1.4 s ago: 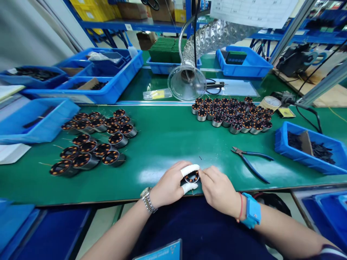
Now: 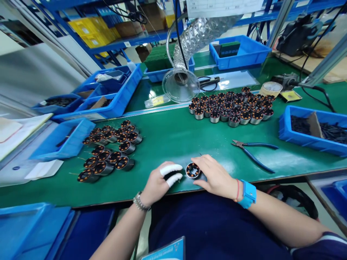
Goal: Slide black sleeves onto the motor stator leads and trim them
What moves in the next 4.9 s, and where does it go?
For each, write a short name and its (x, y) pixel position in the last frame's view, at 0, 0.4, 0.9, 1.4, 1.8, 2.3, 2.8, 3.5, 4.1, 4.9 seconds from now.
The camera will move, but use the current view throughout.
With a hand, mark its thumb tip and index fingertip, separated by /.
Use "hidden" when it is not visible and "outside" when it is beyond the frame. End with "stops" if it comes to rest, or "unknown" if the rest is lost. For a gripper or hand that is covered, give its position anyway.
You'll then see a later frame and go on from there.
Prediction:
motor stator with copper windings: (193, 171) (194, 170) (194, 169) (195, 169) (195, 169) (195, 169) (196, 168) stops
blue-handled cutting pliers: (249, 149) (249, 149) (249, 149) (249, 149) (249, 149) (249, 149) (249, 149) (249, 149) (249, 149) (224, 154)
left hand: (179, 173)/(180, 167) (182, 166)/(180, 168) (188, 179)/(187, 173) (187, 175)/(189, 174) (188, 174)/(189, 174) (171, 170)/(168, 157) (196, 172)/(195, 160) (196, 169)/(193, 161) (195, 171)/(194, 153) (205, 153)/(204, 154)
right hand: (193, 183)/(191, 162) (193, 179)/(191, 167) (191, 177)/(195, 168) (192, 177)/(195, 167) (191, 177)/(195, 168) (191, 179)/(196, 167) (197, 158)/(197, 163) (196, 153)/(196, 151) (226, 146)/(227, 140) (225, 163)/(226, 148)

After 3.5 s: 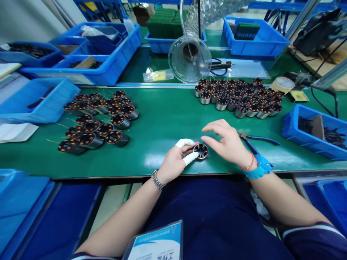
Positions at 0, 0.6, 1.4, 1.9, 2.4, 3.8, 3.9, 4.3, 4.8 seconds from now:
blue-handled cutting pliers: (253, 142) (253, 142) (228, 143) (226, 144) (227, 143) (216, 143) (222, 139) (217, 148) (212, 148)
left hand: (199, 154)/(196, 146) (197, 156)/(198, 139) (211, 140)/(209, 140) (210, 140)/(209, 140) (210, 140)/(209, 140) (201, 141)/(199, 140) (201, 144)/(198, 139) (196, 145)/(195, 146) (197, 145)/(196, 146)
right hand: (203, 138)/(202, 135) (232, 135)/(234, 129) (229, 152)/(232, 137) (228, 153)/(230, 140) (229, 152)/(231, 139) (220, 152)/(222, 139) (224, 149)/(227, 136) (221, 156)/(223, 141) (216, 157)/(217, 143)

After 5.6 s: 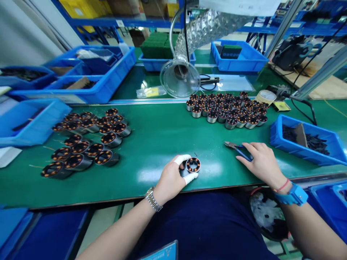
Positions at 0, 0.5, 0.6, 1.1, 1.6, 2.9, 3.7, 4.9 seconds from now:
motor stator with copper windings: (192, 166) (183, 112) (184, 111) (183, 103) stops
motor stator with copper windings: hidden hidden hidden hidden hidden (161, 161) (190, 173) (194, 175)
blue-handled cutting pliers: (240, 150) (243, 149) (243, 148) (243, 148) (242, 149) (252, 149) stops
left hand: (195, 172)/(190, 157) (192, 116)/(185, 109) (191, 116)/(185, 109) (186, 108)/(184, 100) (172, 105)/(171, 104) (162, 166)/(164, 161) (197, 178)/(195, 160) (201, 182)/(202, 164)
right hand: (238, 157)/(243, 144) (242, 156)/(247, 145) (242, 156)/(247, 145) (242, 156)/(246, 145) (242, 157)/(246, 144) (199, 154)/(200, 156) (205, 156)/(204, 155) (202, 161)/(198, 158)

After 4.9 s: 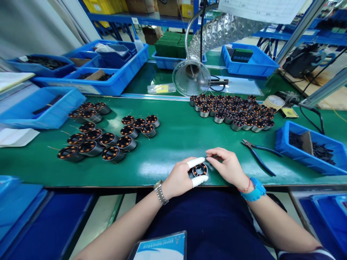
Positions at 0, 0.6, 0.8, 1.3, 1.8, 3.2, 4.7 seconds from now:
motor stator with copper windings: (199, 171) (199, 171) (199, 171) (198, 170) (199, 170) (197, 175) (199, 163)
left hand: (205, 178)/(207, 161) (206, 178)/(207, 161) (206, 178)/(207, 161) (206, 179)/(206, 161) (206, 179)/(202, 155) (201, 184)/(205, 167) (185, 154)/(188, 158)
right hand: (208, 159)/(204, 155) (208, 158)/(204, 159) (209, 158)/(204, 159) (207, 162)/(203, 163) (203, 159)/(202, 163) (212, 174)/(208, 172) (198, 172)/(196, 156)

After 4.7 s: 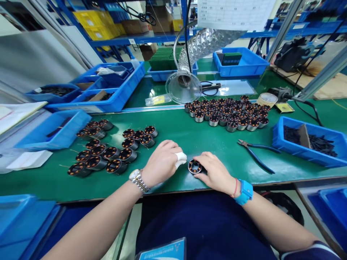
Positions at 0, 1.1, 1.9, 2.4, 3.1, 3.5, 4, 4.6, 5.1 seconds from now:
blue-handled cutting pliers: (254, 151) (254, 151) (254, 151) (254, 151) (254, 151) (251, 150) (231, 154) (220, 156) (220, 156)
left hand: (181, 159)/(184, 163) (186, 162)/(186, 165) (185, 165)/(185, 167) (186, 168)/(185, 160) (201, 170)/(196, 155) (202, 170)/(200, 149) (203, 154)/(203, 152) stops
right hand: (195, 176)/(192, 161) (192, 173)/(197, 165) (194, 174)/(195, 162) (193, 174)/(200, 165) (199, 176)/(202, 162) (247, 155)/(254, 142) (231, 162)/(228, 147) (221, 164)/(219, 151) (221, 163)/(219, 150)

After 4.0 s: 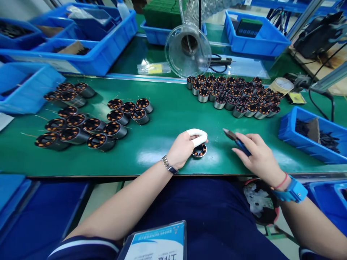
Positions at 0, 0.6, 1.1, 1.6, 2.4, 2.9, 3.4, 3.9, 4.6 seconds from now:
blue-handled cutting pliers: (239, 142) (226, 142) (227, 142) (233, 142) (223, 143) (225, 142) (220, 148) (215, 148) (236, 133)
left hand: (208, 138)/(207, 136) (211, 138)/(209, 138) (211, 139)/(209, 138) (206, 146)/(204, 137) (207, 139)/(206, 140) (207, 141)/(206, 138) (199, 143)/(198, 142) (199, 143)/(199, 144) (201, 154)/(200, 138)
right hand: (237, 150)/(236, 134) (226, 151)/(224, 136) (226, 150)/(225, 136) (231, 151)/(230, 135) (222, 151)/(220, 137) (224, 149)/(223, 135) (222, 156)/(220, 139) (216, 157)/(214, 142) (232, 145)/(234, 129)

